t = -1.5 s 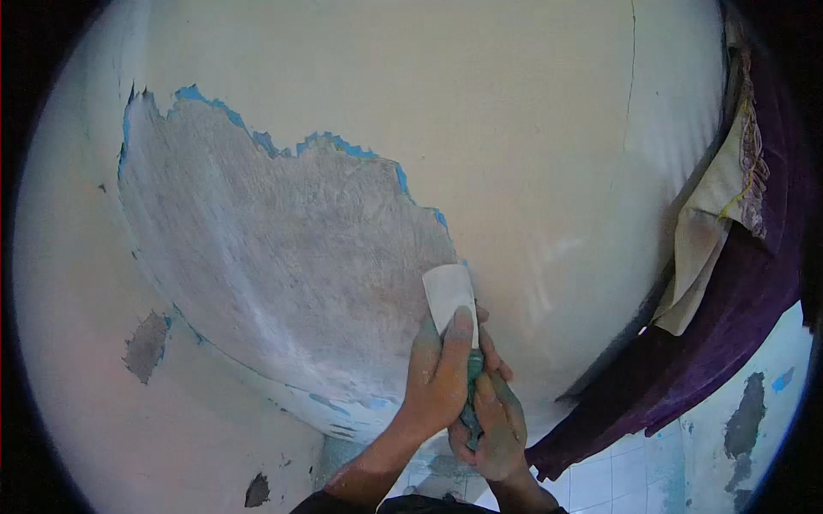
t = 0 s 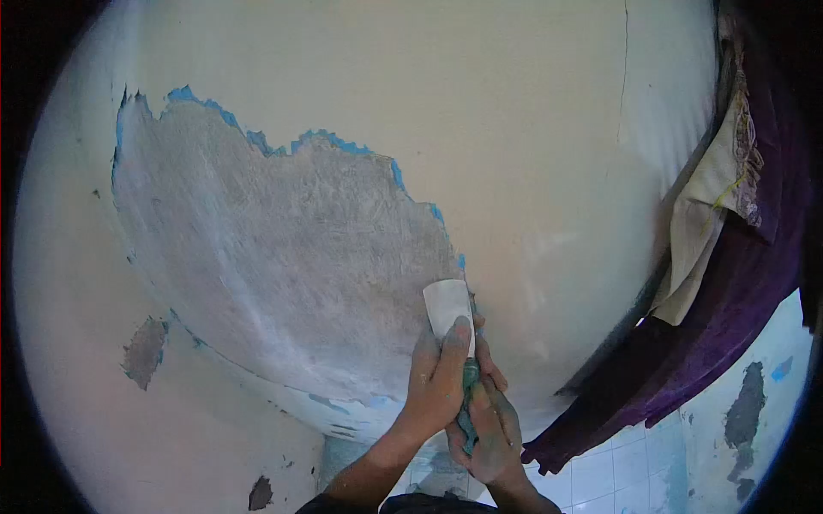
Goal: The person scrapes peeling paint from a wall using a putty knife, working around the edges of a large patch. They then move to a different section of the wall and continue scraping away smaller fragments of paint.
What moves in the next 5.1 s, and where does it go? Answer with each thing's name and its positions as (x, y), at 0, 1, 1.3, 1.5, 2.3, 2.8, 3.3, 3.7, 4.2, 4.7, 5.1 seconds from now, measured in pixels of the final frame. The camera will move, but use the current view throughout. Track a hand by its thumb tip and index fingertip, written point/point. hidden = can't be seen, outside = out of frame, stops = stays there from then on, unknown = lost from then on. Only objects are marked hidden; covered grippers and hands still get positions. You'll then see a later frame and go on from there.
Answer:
putty knife with green handle: (463, 356) (460, 342) (458, 329) (459, 333) (455, 328) (450, 330) (447, 336) (445, 340) (418, 324) (419, 329) (415, 313)
left hand: (461, 319)/(479, 324) (459, 300)/(480, 303) (456, 290)/(478, 293) (457, 290)/(478, 295) (452, 286)/(477, 293) (446, 287)/(470, 295) (444, 288)/(469, 294) (440, 296)/(466, 302) (417, 272)/(448, 273) (411, 275)/(438, 278) (412, 255)/(443, 257)
right hand: (483, 388)/(456, 369) (479, 384)/(451, 366) (479, 372)/(448, 359) (479, 374)/(453, 351) (474, 379)/(441, 352) (470, 374)/(436, 353) (461, 380)/(436, 356) (444, 398)/(457, 342) (405, 400)/(449, 343) (412, 395)/(448, 348) (409, 402)/(447, 349)

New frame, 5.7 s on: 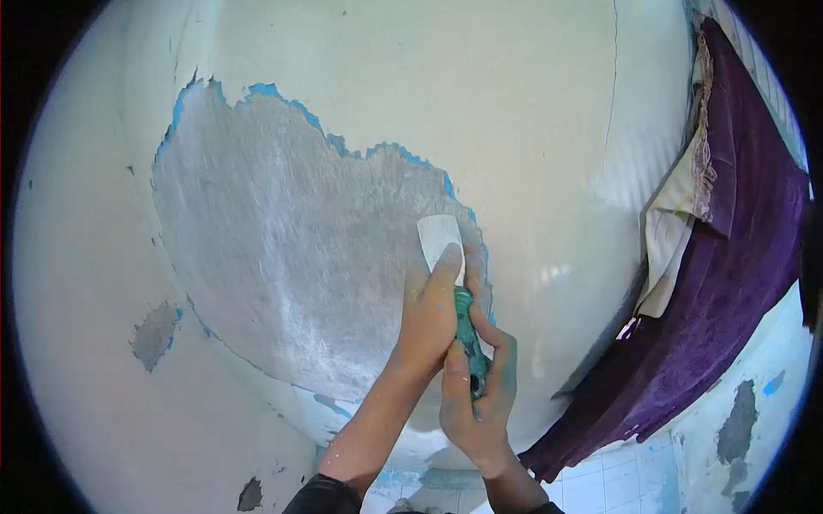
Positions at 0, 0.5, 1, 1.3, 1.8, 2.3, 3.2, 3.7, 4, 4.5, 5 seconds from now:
putty knife with green handle: (458, 296) (456, 289) (455, 281) (457, 273) (434, 281) (327, 333) (166, 367) (161, 364) (161, 367) (159, 365) (151, 354)
left hand: (455, 246)/(472, 250) (455, 240)/(470, 245) (453, 221)/(473, 223) (456, 218)/(472, 223) (435, 233)/(453, 238) (321, 320)/(337, 313) (158, 366)/(179, 366) (152, 364)/(170, 360) (154, 367)/(172, 365) (150, 367)/(171, 366) (144, 357)/(165, 356)
right hand: (454, 356)/(479, 313) (457, 348)/(470, 309) (454, 338)/(471, 294) (451, 330)/(475, 283) (435, 340)/(456, 298) (335, 357)/(326, 355) (171, 368)/(172, 386) (163, 366)/(166, 377) (163, 368)/(165, 379) (162, 368)/(163, 379) (152, 359)/(156, 369)

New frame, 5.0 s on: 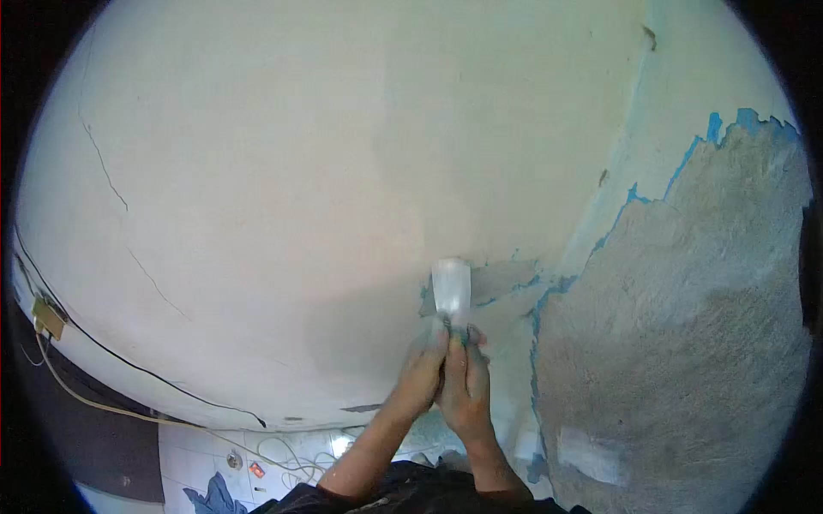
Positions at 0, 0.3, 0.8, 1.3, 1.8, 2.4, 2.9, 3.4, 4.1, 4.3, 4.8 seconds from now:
putty knife with green handle: (454, 324) (455, 334) (459, 339) (460, 337) (458, 339) (457, 344) (450, 343) (456, 346) (467, 334) (471, 327) (468, 335)
left hand: (439, 324)/(471, 340) (442, 331)/(469, 345) (455, 339)/(483, 356) (458, 343)/(473, 361) (456, 338)/(476, 360) (451, 334)/(475, 362) (449, 315)/(470, 334) (456, 321)/(471, 339) (465, 310)/(477, 325) (471, 303)/(484, 322) (470, 311)/(480, 328)
right hand: (454, 346)/(440, 347) (462, 355)/(439, 365) (459, 368)/(449, 363) (473, 359)/(449, 359) (473, 356)/(446, 361) (448, 367)/(448, 351) (460, 357)/(433, 360) (464, 357)/(448, 352) (479, 346)/(450, 354) stops

